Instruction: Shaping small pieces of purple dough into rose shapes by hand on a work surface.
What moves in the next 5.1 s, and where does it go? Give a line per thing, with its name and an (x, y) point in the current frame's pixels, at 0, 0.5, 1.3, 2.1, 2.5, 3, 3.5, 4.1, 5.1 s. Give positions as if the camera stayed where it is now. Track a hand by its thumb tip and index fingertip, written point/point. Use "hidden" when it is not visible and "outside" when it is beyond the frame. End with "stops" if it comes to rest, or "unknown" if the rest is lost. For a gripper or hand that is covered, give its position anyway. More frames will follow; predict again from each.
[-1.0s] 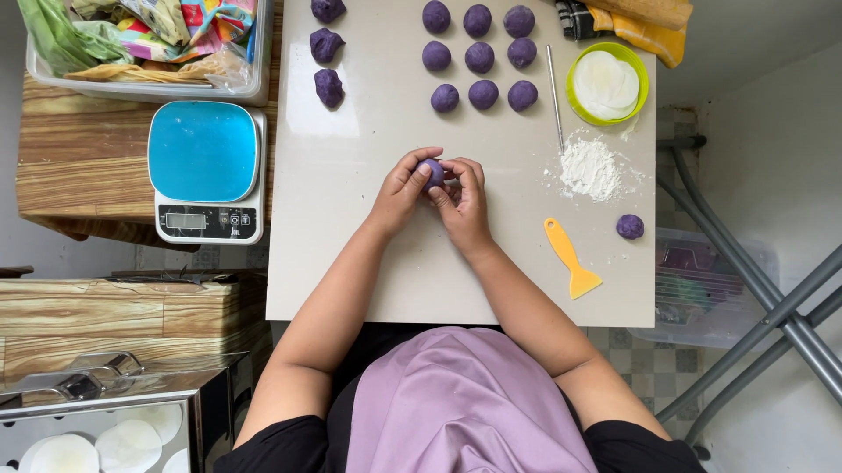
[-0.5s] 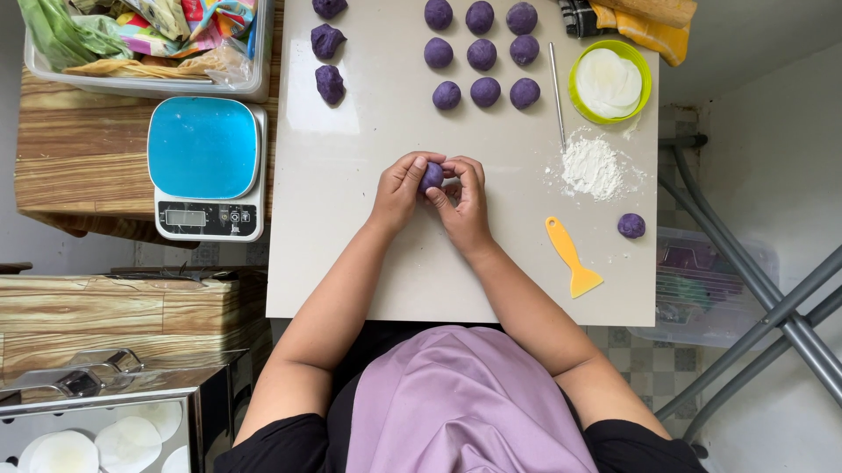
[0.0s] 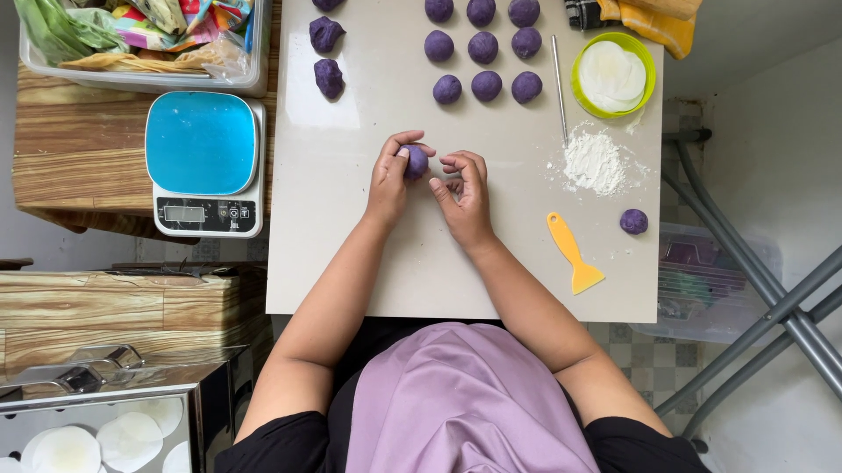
purple dough ball: (414, 162) (421, 169) (432, 169) (453, 172) (454, 182) (450, 177) (427, 178) (410, 170) (414, 170)
left hand: (404, 151)/(420, 134) (413, 147)/(433, 154) (429, 157)/(429, 159) (437, 161)/(453, 158) (450, 176)/(448, 170) (456, 181)/(460, 142) (412, 152)/(445, 166) (400, 145)/(424, 156) (399, 142)/(428, 151)
right hand: (434, 179)/(445, 163) (426, 183)/(435, 166) (442, 173)/(444, 156) (469, 170)/(462, 156) (475, 177)/(461, 163) (468, 184)/(463, 148) (439, 197)/(452, 142) (442, 180)/(447, 145) (432, 180)/(433, 158)

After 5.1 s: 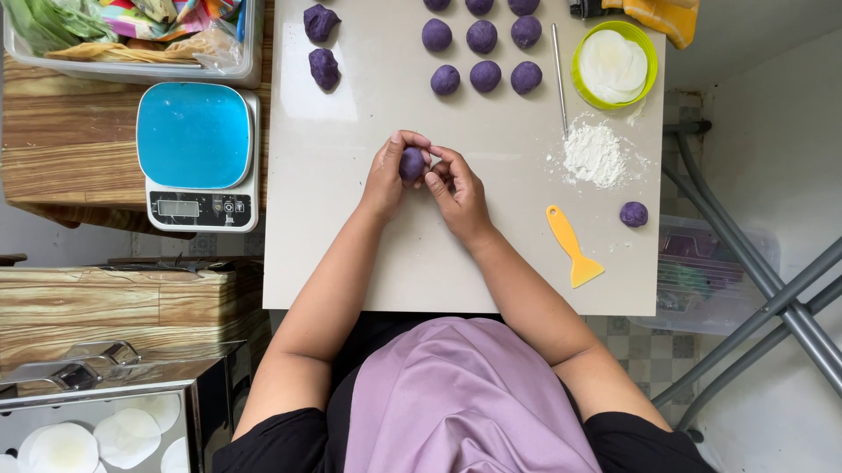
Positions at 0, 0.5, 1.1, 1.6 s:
purple dough ball: (412, 163) (398, 154) (403, 150) (447, 154)
left hand: (397, 134)/(426, 143) (382, 129)/(405, 138) (388, 129)/(411, 127) (435, 158)/(446, 131)
right hand: (431, 173)/(431, 150) (431, 173)/(432, 149) (428, 174)/(433, 145) (462, 165)/(452, 154)

